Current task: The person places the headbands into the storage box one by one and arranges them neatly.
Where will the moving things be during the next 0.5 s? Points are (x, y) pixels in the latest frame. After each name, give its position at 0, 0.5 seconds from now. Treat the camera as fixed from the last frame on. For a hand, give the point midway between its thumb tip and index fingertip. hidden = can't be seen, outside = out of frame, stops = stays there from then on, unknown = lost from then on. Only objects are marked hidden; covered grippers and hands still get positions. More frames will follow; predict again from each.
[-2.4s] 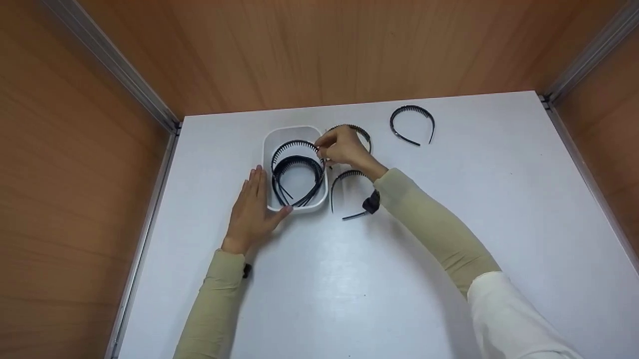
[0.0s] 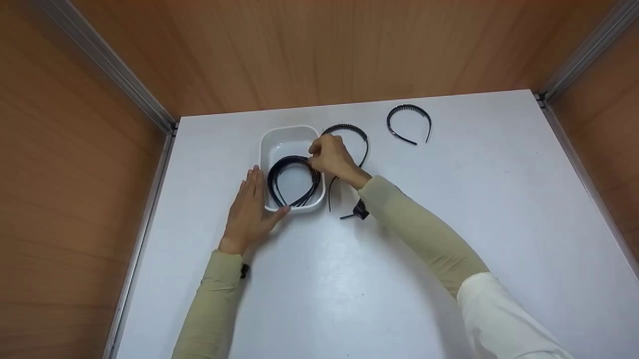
right hand: (306, 156) (319, 152)

